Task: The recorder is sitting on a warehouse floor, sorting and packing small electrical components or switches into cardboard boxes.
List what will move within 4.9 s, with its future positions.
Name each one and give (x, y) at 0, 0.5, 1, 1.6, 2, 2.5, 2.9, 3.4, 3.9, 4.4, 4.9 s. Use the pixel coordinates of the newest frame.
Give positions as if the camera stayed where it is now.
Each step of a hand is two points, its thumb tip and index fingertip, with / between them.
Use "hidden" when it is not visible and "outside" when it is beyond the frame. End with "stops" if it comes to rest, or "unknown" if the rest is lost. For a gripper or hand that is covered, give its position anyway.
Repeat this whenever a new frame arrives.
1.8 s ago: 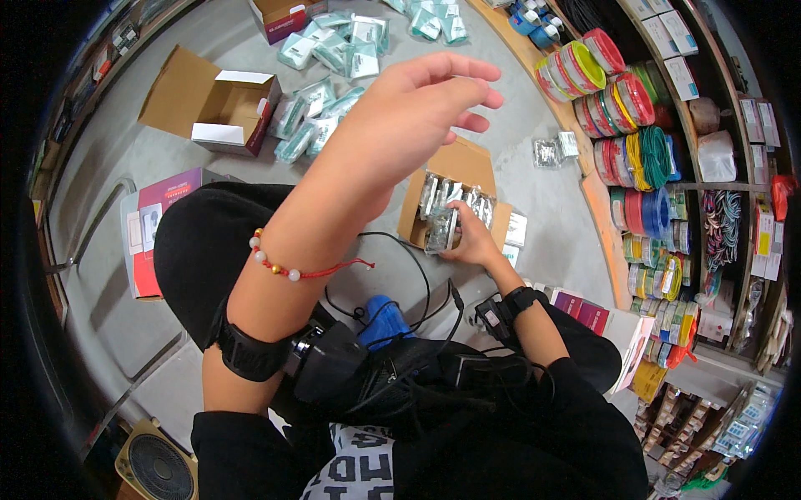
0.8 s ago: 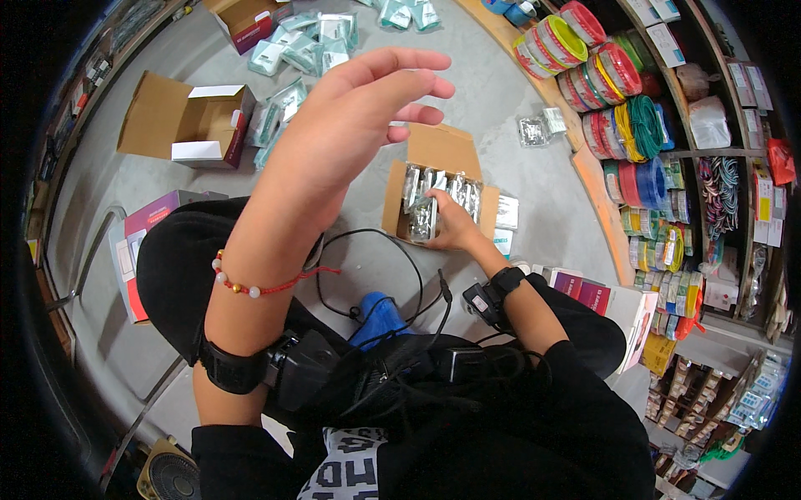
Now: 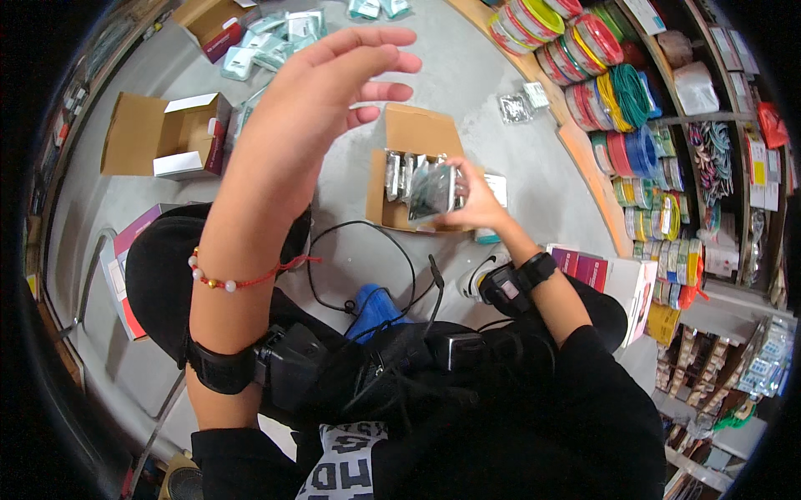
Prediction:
switch in clear plastic bag: (432, 192) (427, 213) (406, 207) (396, 216) (393, 219) (392, 210) (394, 205) (395, 206) (402, 207) stops
left hand: (396, 45)/(411, 41) (441, 48)/(448, 43) (356, 47)/(381, 43) (369, 48)/(390, 45) (374, 54)/(395, 52) (370, 65)/(390, 59) unknown
right hand: (440, 216)/(446, 163) (418, 211)/(459, 194) (383, 210)/(429, 200) (408, 226)/(408, 218) (404, 226)/(404, 219) (400, 214)/(400, 212) (399, 210)/(399, 208) (404, 209)/(403, 200) (424, 215)/(422, 202) (484, 179)/(489, 168) (504, 143)/(515, 140)

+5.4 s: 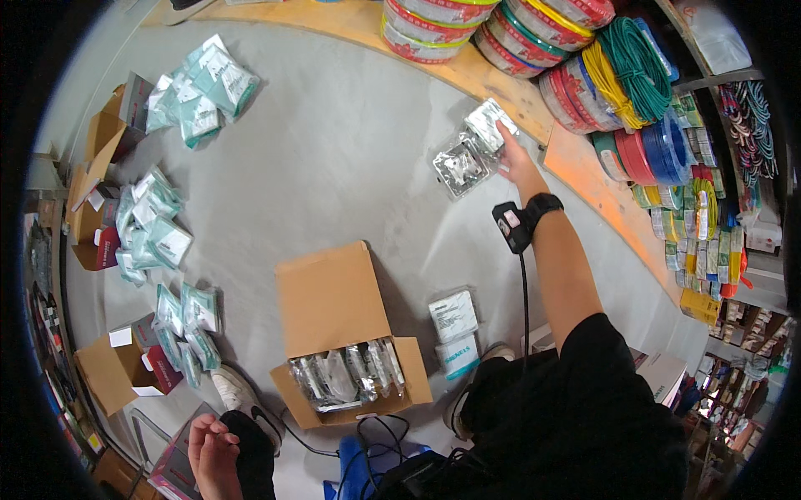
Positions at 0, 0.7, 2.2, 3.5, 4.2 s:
white switch plate in clear bag: (489, 124) (453, 120) (423, 482) outside outside
left hand: (205, 430)/(208, 416) (221, 445)/(223, 427) outside outside outside
right hand: (495, 121)/(499, 137) (445, 137)/(466, 128) (468, 440)/(460, 402) outside outside

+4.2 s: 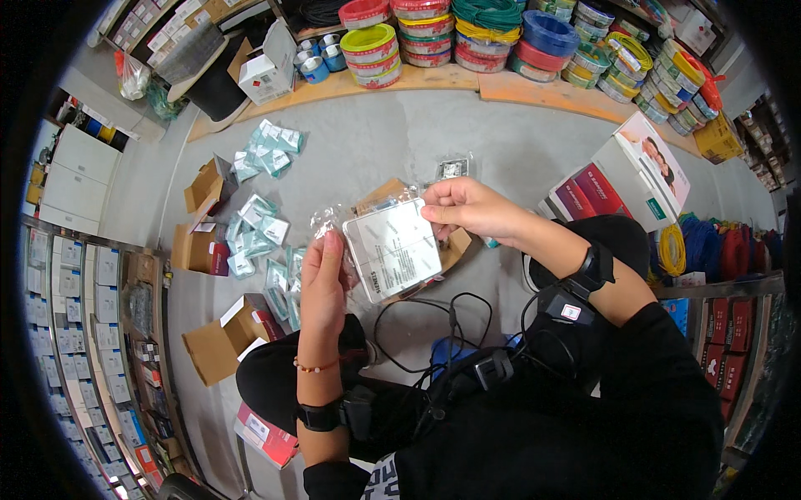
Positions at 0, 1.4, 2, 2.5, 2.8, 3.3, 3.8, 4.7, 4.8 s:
white switch plate in clear bag: (392, 249) (415, 252) (412, 254) (403, 254) (377, 275) (394, 289) (401, 295) (419, 281) (421, 280)
left hand: (332, 226)/(347, 240) (391, 233)/(388, 238) (409, 240)/(401, 237) (399, 244)/(387, 247) (396, 241)/(385, 246) (407, 242)/(398, 241) (362, 242)/(355, 246) (348, 244)/(340, 247) (350, 244)/(341, 247)
right hand: (424, 209)/(420, 211) (417, 244)/(427, 231) (416, 250)/(424, 236) (427, 214)/(430, 205) (424, 241)/(417, 200) (443, 256)/(439, 251) (427, 265)/(425, 260) stops

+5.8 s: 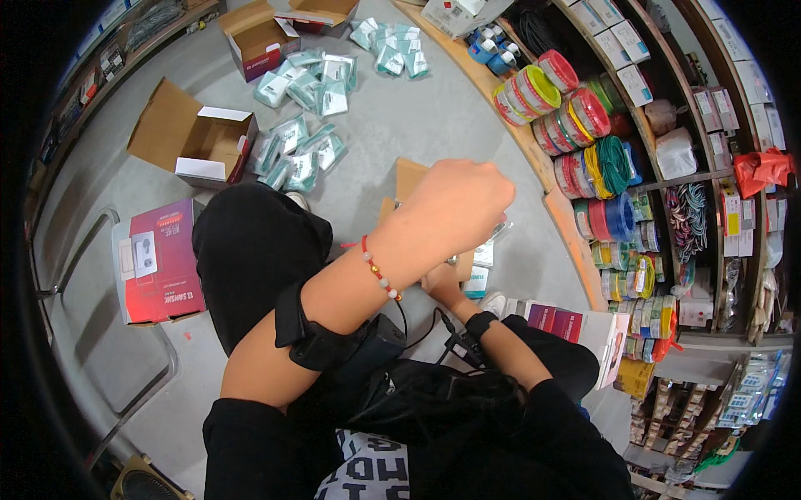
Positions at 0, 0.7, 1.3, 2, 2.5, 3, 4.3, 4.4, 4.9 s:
white switch plate in clear bag: (433, 275) (417, 275) (409, 269) stops
white and metal switch in clear bag: (491, 223) (491, 223) (491, 223) (491, 223) (491, 223) (491, 223) (455, 169) (450, 172) (427, 167)
left hand: (495, 212)/(482, 204) (477, 208)/(470, 203) (478, 211)/(468, 206) (449, 212)/(443, 205) (431, 215)/(428, 207) (426, 220)/(423, 211) (522, 193)/(502, 146) (512, 188)/(499, 153) (494, 182)/(497, 177)
right hand: (415, 269)/(420, 266) (416, 275)/(417, 266) (411, 284)/(418, 270) (481, 246)/(477, 250) (480, 251)/(477, 246) (479, 245)/(476, 245) (521, 256)/(535, 221) (503, 269)/(516, 235) (492, 275)/(498, 248)

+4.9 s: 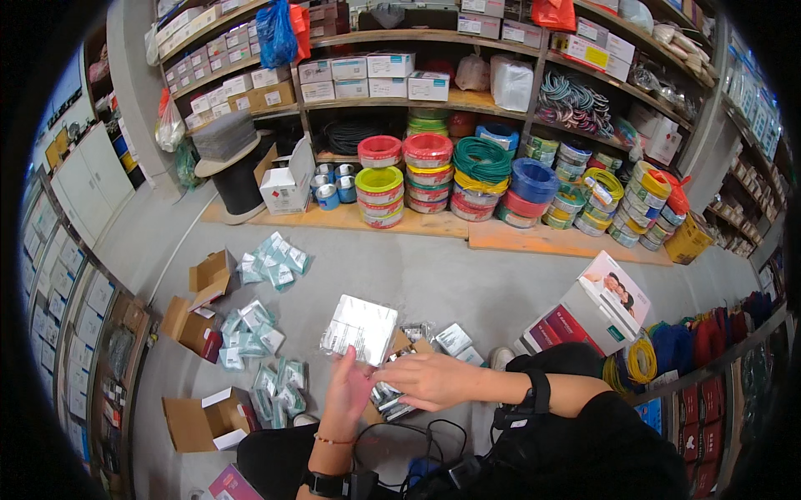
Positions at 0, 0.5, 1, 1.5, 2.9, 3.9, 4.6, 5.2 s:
white and metal switch in clear bag: (359, 329) (372, 339) (393, 350) (392, 362) (382, 376) (391, 398) (431, 375) (436, 381)
left hand: (348, 344)/(359, 329) (368, 353)/(359, 330) (384, 355)/(377, 331) (378, 352)/(378, 344) (369, 354)/(375, 357) (388, 365)/(394, 369) (371, 351)/(379, 349) (356, 351)/(366, 349)
right hand: (404, 396)/(389, 379) (419, 312)/(421, 290) (415, 341)/(405, 335) (413, 358)/(402, 341) (419, 372)/(401, 328) (418, 381)/(417, 369) (441, 369)/(435, 365) (437, 371)/(431, 371)

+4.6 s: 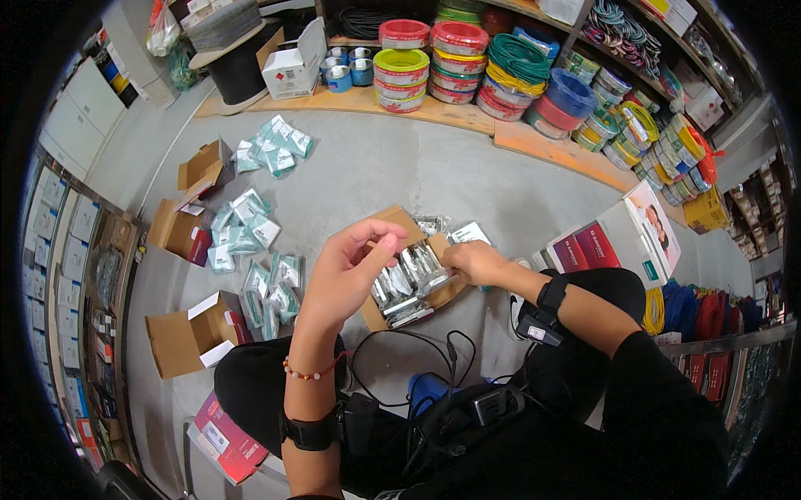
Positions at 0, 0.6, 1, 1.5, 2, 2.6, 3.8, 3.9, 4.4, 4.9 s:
white and metal switch in clear bag: (437, 279) (434, 288) (428, 288) (432, 288) (429, 292) (428, 294) (424, 300) (424, 301) hidden hidden
left hand: (395, 235)/(404, 234) (376, 233)/(387, 233) (387, 243)/(396, 241) (390, 242)/(399, 243) (392, 244)/(401, 244) (391, 251)/(399, 251) (397, 303)/(395, 303) (396, 310)/(395, 308) (397, 309)/(396, 310) (396, 314)/(393, 314)
right hand: (460, 272)/(454, 266) (452, 274)/(445, 273) (441, 281)/(433, 274) (444, 288)/(439, 276) (445, 288)/(436, 279) (438, 293)/(431, 277) (433, 289)/(429, 286) (431, 291)/(428, 289) (429, 297)/(426, 293) (426, 299)/(422, 294)

